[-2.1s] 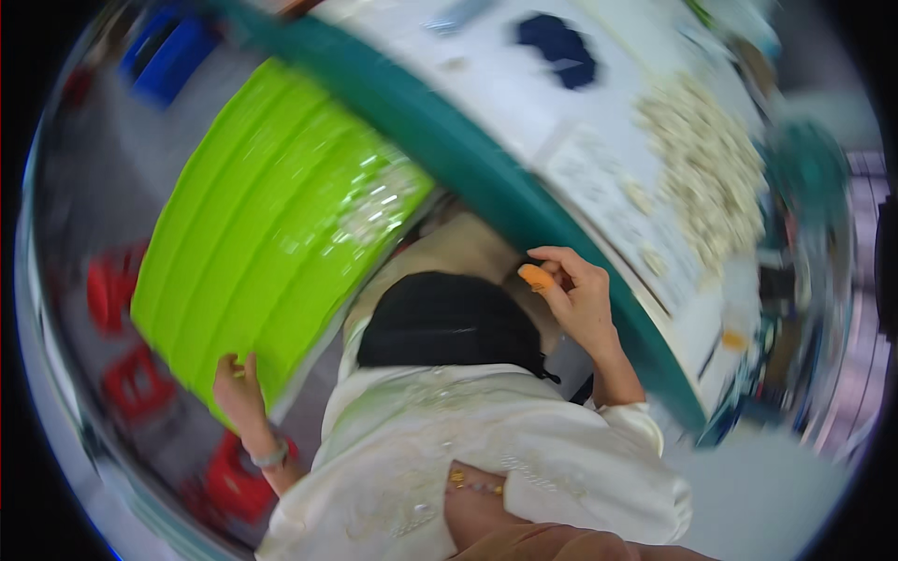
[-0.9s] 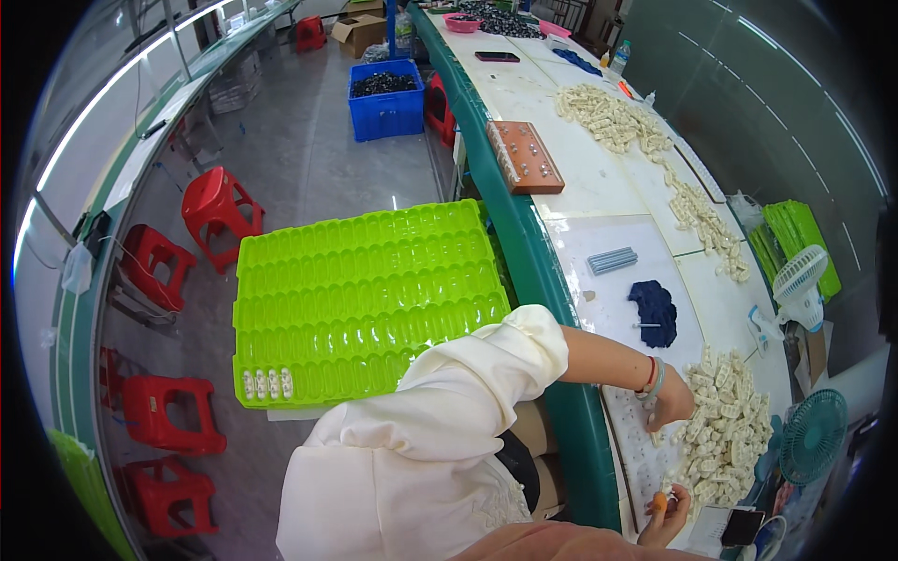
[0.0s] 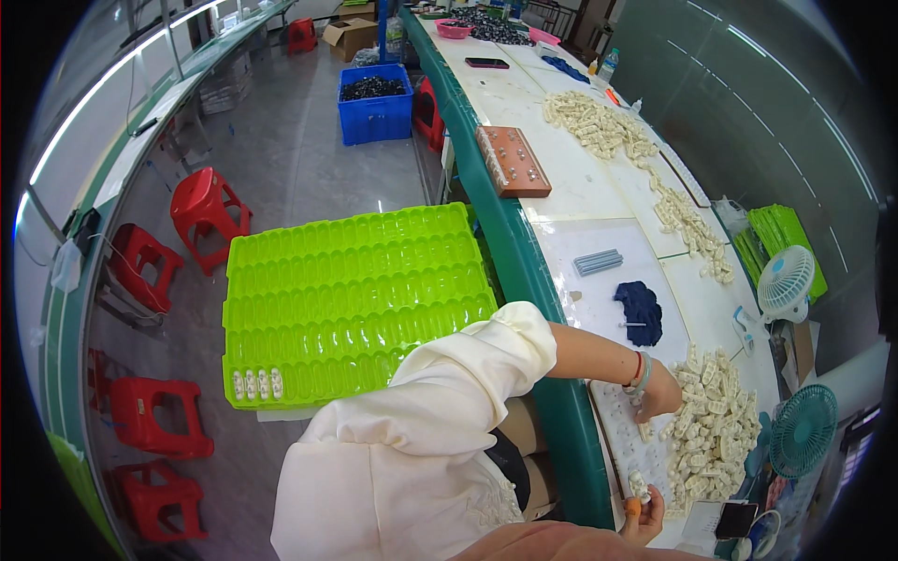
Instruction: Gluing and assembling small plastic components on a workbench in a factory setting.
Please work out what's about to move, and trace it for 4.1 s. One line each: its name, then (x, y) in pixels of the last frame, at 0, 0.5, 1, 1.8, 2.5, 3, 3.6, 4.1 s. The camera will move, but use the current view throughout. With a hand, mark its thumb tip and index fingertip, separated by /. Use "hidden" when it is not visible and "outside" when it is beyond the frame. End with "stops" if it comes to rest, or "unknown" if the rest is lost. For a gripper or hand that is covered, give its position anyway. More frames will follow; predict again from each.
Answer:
cream plastic shell: (638, 487) (635, 491) (573, 448) (437, 361) (432, 363) (432, 363) hidden hidden
cream plastic shell: (644, 426) (593, 404) (516, 368) (265, 356) (290, 385) hidden hidden hidden
left hand: (635, 420)/(643, 407) (638, 432)/(645, 416) (498, 376)/(508, 363) (259, 375)/(248, 366) (304, 392)/(288, 380) (556, 315)/(544, 299) (702, 354)/(704, 332) (730, 364)/(725, 355)
right hand: (633, 499)/(652, 486) (630, 508)/(647, 494) (573, 467)/(586, 455) (443, 381)/(462, 376) (480, 407)/(490, 406) (598, 485)/(613, 469) (743, 376)/(754, 388) (739, 390)/(738, 404)

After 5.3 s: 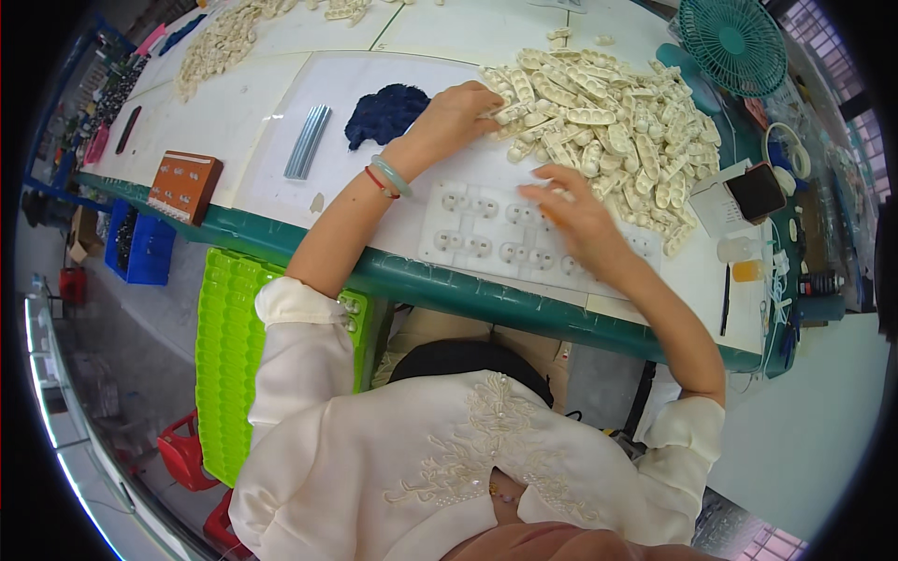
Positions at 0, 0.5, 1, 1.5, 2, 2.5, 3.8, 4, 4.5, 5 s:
cream plastic shell: (508, 112) (468, 121) (482, 145) (483, 199) (471, 203) stops
cream plastic shell: hidden hidden (510, 156) (587, 227) stops
cream plastic shell: hidden hidden hidden hidden hidden (483, 144) (455, 242) stops
cream plastic shell: hidden hidden hidden hidden hidden hidden hidden hidden (488, 87) (654, 261)
cream plastic shell: hidden hidden hidden hidden hidden hidden hidden hidden (631, 113) (681, 204)
left hand: (496, 126)/(499, 102) (460, 119)/(467, 117) (476, 135)/(488, 136) (483, 219)/(498, 192) (464, 149)/(463, 109) (461, 163)/(477, 132) (528, 263)/(550, 236) (525, 267)/(544, 240) (481, 104)/(480, 84) (637, 264)/(647, 249)
right hand: (547, 212)/(528, 194) (546, 242)/(534, 225) (510, 183)/(517, 151) (607, 252)/(596, 217) (587, 200)/(582, 168) (589, 103)/(580, 87) (591, 275)/(604, 259) (592, 238)/(608, 213) (625, 136)/(629, 122) (706, 212)/(697, 198)

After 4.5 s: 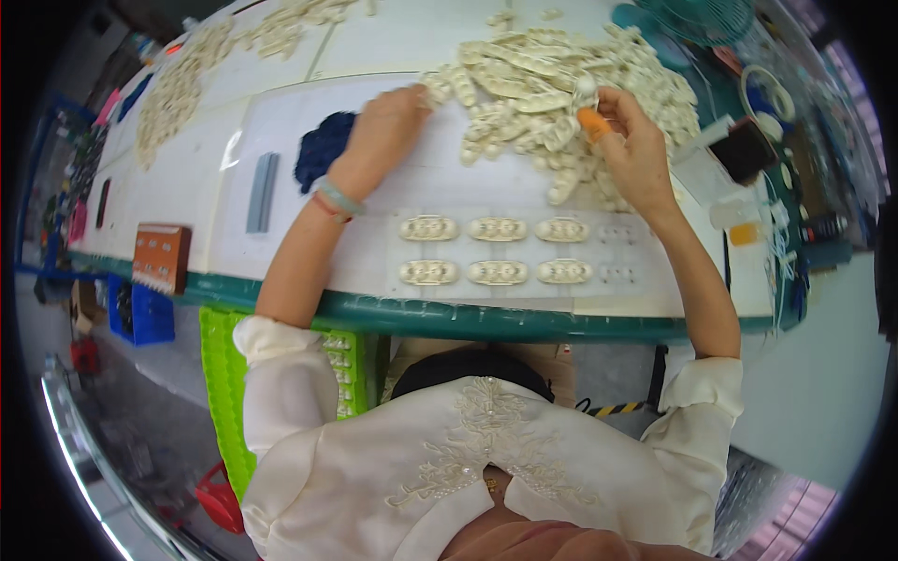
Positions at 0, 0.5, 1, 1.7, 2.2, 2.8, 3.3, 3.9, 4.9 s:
cream plastic shell: (434, 93) (639, 249) (632, 241) (622, 231) stops
cream plastic shell: (586, 93) (660, 180) (661, 244) (622, 268) stops
clear glue bottle with green needle tip: (732, 213) (732, 213) (732, 213) (732, 213) (732, 213) (735, 213) (747, 234) (743, 270) (733, 299)
left hand: (429, 112)/(425, 91) (621, 255)/(630, 236) (648, 253)/(664, 220) (548, 148)/(545, 111) (535, 284)/(554, 265) (550, 282)/(566, 257) (556, 280)/(567, 262) (596, 243)/(604, 211) (604, 236)/(613, 216)
right hand: (586, 117)/(589, 101) (691, 182)/(678, 168) (690, 247)/(682, 228) (633, 267)/(627, 253) (734, 266)/(759, 258) (727, 225)/(750, 217) (732, 234)/(738, 230) (742, 280)/(733, 251) (738, 312)/(715, 280)

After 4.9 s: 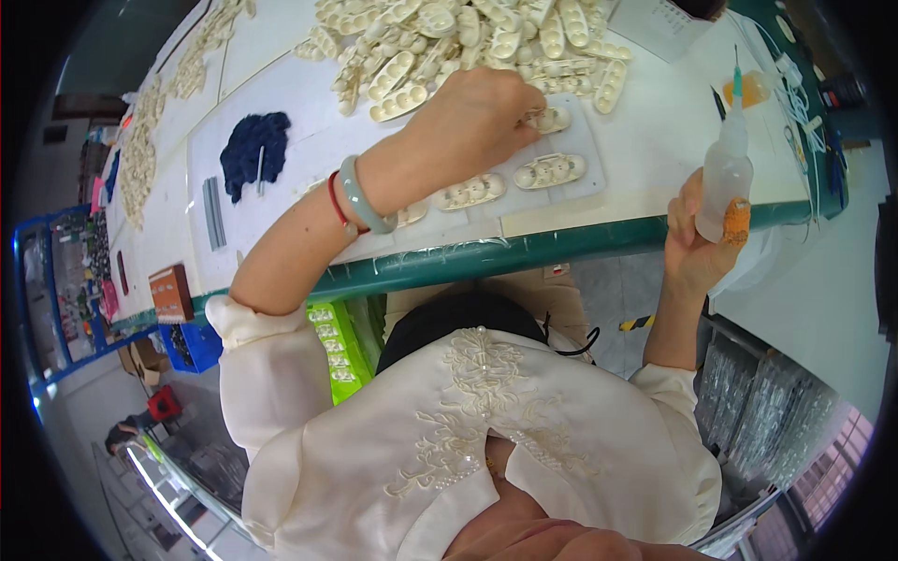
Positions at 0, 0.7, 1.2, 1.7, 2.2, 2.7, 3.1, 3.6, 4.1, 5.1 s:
clear glue bottle with green needle tip: (725, 185) (672, 120) (342, 162) (254, 206) (248, 206) (262, 205) (266, 206) (298, 195) (321, 181) (415, 139)
left hand: (529, 134)/(533, 107) (311, 150)/(312, 120) (289, 145)/(292, 131) (285, 143)/(281, 133) (289, 141)/(281, 133) (290, 142)/(283, 135) (284, 139)/(274, 132) (282, 142)/(274, 136) stops
right hand: (747, 202)/(708, 159) (742, 149)/(704, 101) (474, 140)/(499, 82) (386, 196)/(387, 148) (377, 196)/(383, 145) (405, 192)/(418, 144) (401, 200)/(418, 162) (462, 182)/(495, 144) (465, 182)/(494, 148) (563, 184)/(593, 150)

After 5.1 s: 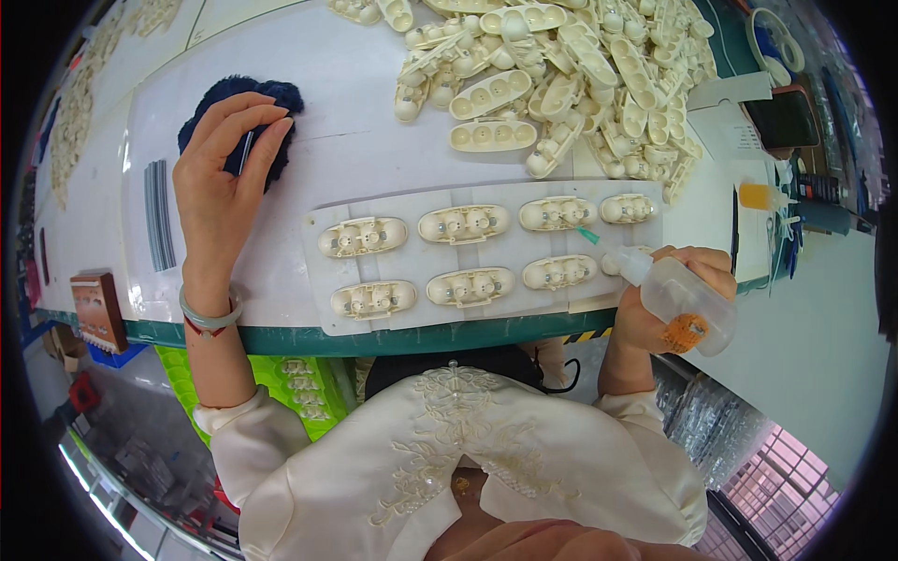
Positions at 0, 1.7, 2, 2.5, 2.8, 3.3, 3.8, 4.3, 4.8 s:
clear glue bottle with green needle tip: (683, 302) (714, 297) (717, 292) (652, 335) (560, 360) (535, 345) (558, 346) (619, 340) (647, 335)
left hand: (279, 130)/(275, 114) (261, 129)/(259, 116) (260, 129)/(259, 117) (270, 117)/(269, 100) (266, 103)/(256, 93) (249, 110)/(237, 102) (264, 109)/(254, 97) (263, 106)/(253, 95) (263, 112)/(260, 93)
right hand: (672, 298)/(681, 256) (708, 287)/(715, 257) (716, 299)/(722, 261) (601, 337)/(660, 304) (529, 354)/(559, 325) (496, 313)/(536, 301) (517, 310)/(556, 297) (597, 325)/(625, 298) (617, 313)/(653, 293)

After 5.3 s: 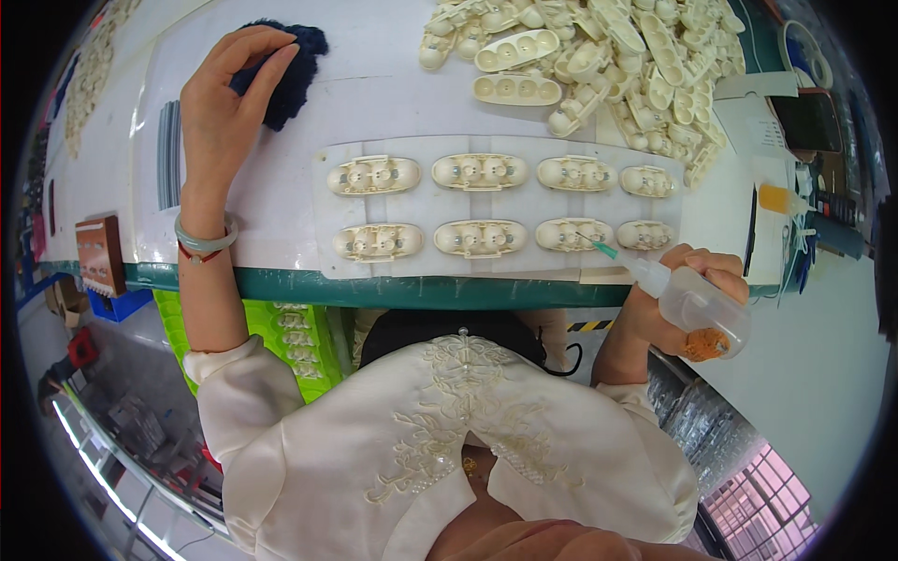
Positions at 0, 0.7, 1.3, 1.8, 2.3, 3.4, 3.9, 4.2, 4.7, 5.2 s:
clear glue bottle with green needle tip: (699, 309) (776, 290) (795, 295) (796, 296) (793, 301) (785, 182) (774, 186) stops
thin metal rod: hidden hidden hidden hidden hidden hidden hidden (263, 103) (278, 84) (217, 148)
left hand: (285, 53)/(282, 39) (277, 55)/(276, 43) (272, 57)/(274, 45) (267, 58)/(268, 46) unknown
right hand: (687, 290)/(703, 270) (701, 291)/(712, 273) (734, 316)/(736, 277) (729, 320)/(730, 272) (729, 319)/(733, 279) (746, 153)/(774, 159) (736, 208)/(768, 196) (681, 259)/(698, 213) (314, 72)/(282, 51) (279, 130)/(270, 116)

